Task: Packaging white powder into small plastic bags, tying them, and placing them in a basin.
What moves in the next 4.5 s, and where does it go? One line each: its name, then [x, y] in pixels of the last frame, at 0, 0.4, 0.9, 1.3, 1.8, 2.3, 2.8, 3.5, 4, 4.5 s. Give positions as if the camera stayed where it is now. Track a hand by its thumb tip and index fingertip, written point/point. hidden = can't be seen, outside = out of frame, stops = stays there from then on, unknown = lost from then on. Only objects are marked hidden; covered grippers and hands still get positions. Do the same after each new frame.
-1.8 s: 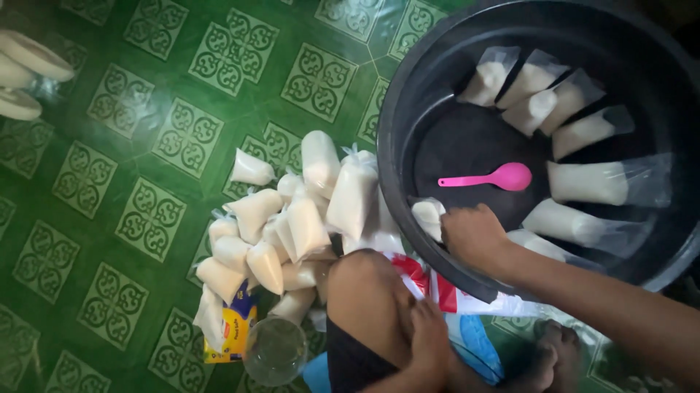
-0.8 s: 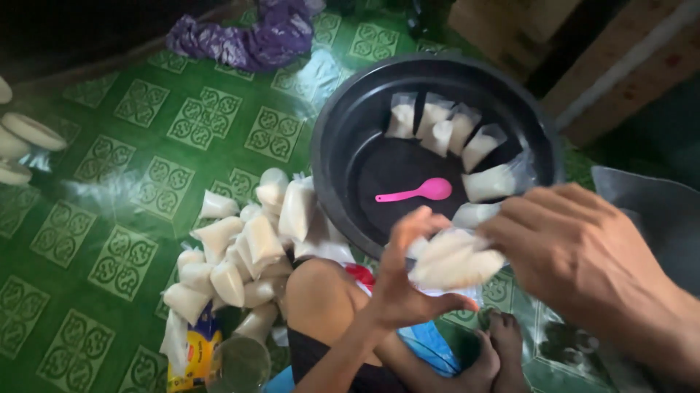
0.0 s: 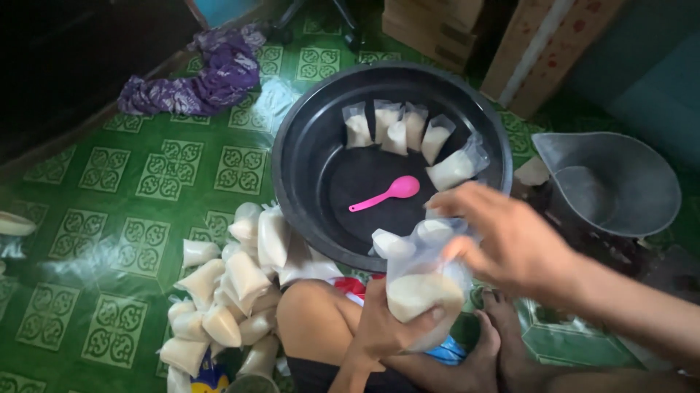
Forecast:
small plastic bag of white powder: [424, 297] [424, 309] [418, 332] [388, 276] [417, 259] [423, 292] [400, 292] [425, 317] [427, 304] [382, 273]
left hand: [435, 315]/[433, 283] [432, 324]/[434, 295] [425, 355]/[420, 326] [409, 291]/[361, 269] [424, 323]/[384, 247] [431, 342]/[424, 278] [428, 316]/[407, 281] [450, 335]/[422, 293] [444, 327]/[422, 282] [357, 263]/[361, 259]
right hand: [440, 245]/[438, 209] [400, 260]/[442, 255] [417, 284]/[450, 271] [458, 220]/[416, 212] [422, 256]/[394, 258] [414, 233]/[389, 249] [451, 274]/[436, 262] [406, 273]/[442, 270] [420, 264]/[464, 262] [359, 254]/[392, 252]

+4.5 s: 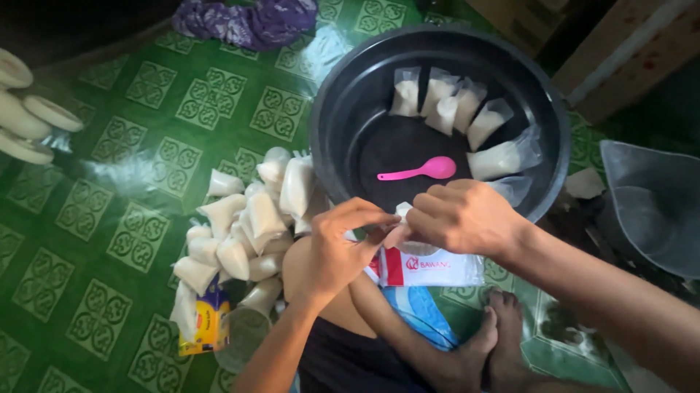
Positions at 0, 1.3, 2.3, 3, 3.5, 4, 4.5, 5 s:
small plastic bag of white powder: [416, 242] [388, 243] [413, 237] [406, 244] [405, 240] [403, 238] [410, 235] [418, 239]
left hand: [392, 227]/[398, 223] [401, 241]/[405, 179] [395, 236]/[385, 230] [405, 230]/[391, 229] [402, 229]/[385, 226] [399, 229]/[382, 225] [386, 214]/[384, 224] [388, 224]/[390, 221]
right hand: [399, 217]/[432, 223] [418, 209]/[415, 209] [411, 244]/[414, 203] [406, 233]/[427, 222] [398, 234]/[417, 223] [404, 226]/[414, 221] [437, 215]/[423, 218] [439, 227]/[431, 222]

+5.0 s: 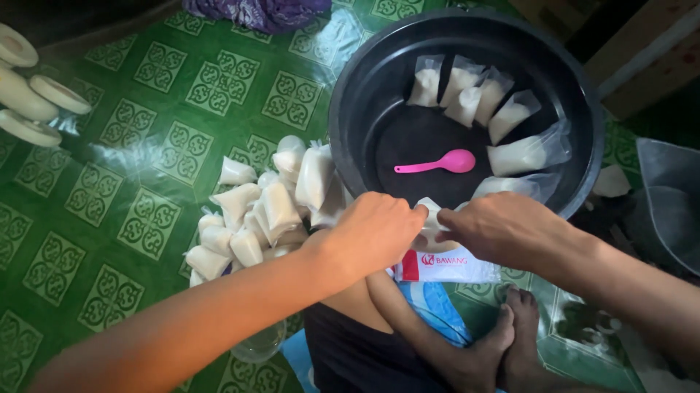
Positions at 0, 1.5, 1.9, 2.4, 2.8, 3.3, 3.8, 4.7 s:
small plastic bag of white powder: [435, 239] [441, 237] [437, 239] [441, 247] [439, 245] [437, 248] [439, 280] [421, 243]
left hand: [406, 223]/[408, 220] [416, 223]/[416, 227] [406, 228]/[397, 231] [415, 238]/[411, 236] [410, 234]/[414, 231] [412, 235]/[405, 240] [432, 264]/[405, 297] [424, 224]/[406, 254]
right hand: [457, 228]/[449, 221] [446, 221]/[457, 217] [448, 226]/[471, 230] [458, 227]/[469, 239] [460, 226]/[462, 235] [458, 234]/[475, 251] [468, 273]/[487, 291] [419, 257]/[414, 256]

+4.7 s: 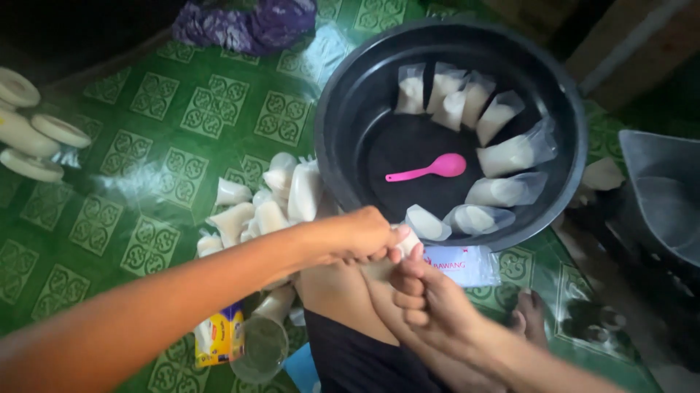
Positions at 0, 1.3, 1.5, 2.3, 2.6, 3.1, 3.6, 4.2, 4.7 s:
small plastic bag of white powder: [405, 249] [493, 350] [473, 306] [459, 296] [426, 268] [484, 201] [434, 275] [388, 219] [388, 225]
left hand: [406, 230]/[389, 261] [471, 304]/[450, 303] [432, 280]/[419, 282] [436, 288]/[422, 299] [423, 246]/[409, 274] [428, 232]/[406, 237] [404, 265]/[381, 273] [376, 209]/[379, 227] [382, 225]/[388, 221]
right hand: [404, 263]/[399, 262] [471, 256]/[473, 261] [480, 237]/[474, 241] [502, 288]/[509, 281] [443, 247]/[456, 279] [418, 207]/[402, 216] [458, 219]/[443, 214] [403, 199]/[413, 224] [402, 213]/[393, 218]

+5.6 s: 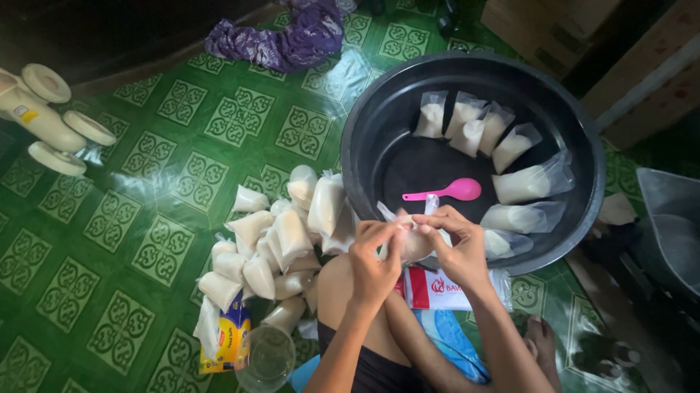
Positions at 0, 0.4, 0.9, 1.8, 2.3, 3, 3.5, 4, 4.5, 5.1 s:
left hand: [402, 230]/[408, 225] [410, 233]/[403, 230] [415, 231]/[408, 224] [410, 240]/[396, 230] [422, 232]/[416, 228] [404, 250]/[390, 224] [408, 234]/[407, 243] [406, 233]/[408, 244] [422, 238]/[409, 216] [405, 230]/[384, 187]
right hand: [417, 228]/[414, 219] [418, 227]/[424, 219] [417, 240]/[410, 240] [420, 242]/[419, 244] [424, 235]/[421, 240] [436, 236]/[440, 244] [437, 233]/[441, 242] [434, 230]/[441, 233] [416, 224]/[417, 230] [415, 231]/[410, 237]

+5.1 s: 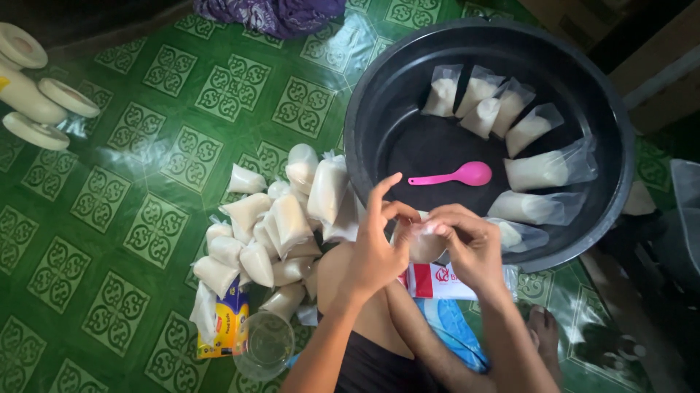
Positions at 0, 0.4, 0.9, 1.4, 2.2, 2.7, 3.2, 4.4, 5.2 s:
small plastic bag of white powder: [425, 243] [424, 242] [423, 243] [422, 240] [406, 283] [257, 245] [269, 269] stops
small plastic bag of white powder: [426, 227] [426, 227] [426, 227] [426, 227] [426, 227] [426, 227] [426, 227] [483, 213] [573, 316]
left hand: [420, 223]/[398, 175] [417, 228]/[398, 178] [421, 232]/[425, 221] [408, 216]/[404, 217] [368, 275]/[396, 262] [263, 244]/[235, 249] [414, 327]/[419, 314] [503, 367]/[509, 361] [577, 360]/[572, 298]
right hand: [430, 224]/[424, 230] [437, 229]/[432, 228] [423, 234]/[434, 242] [441, 251]/[443, 246] [515, 220]/[498, 216] unknown

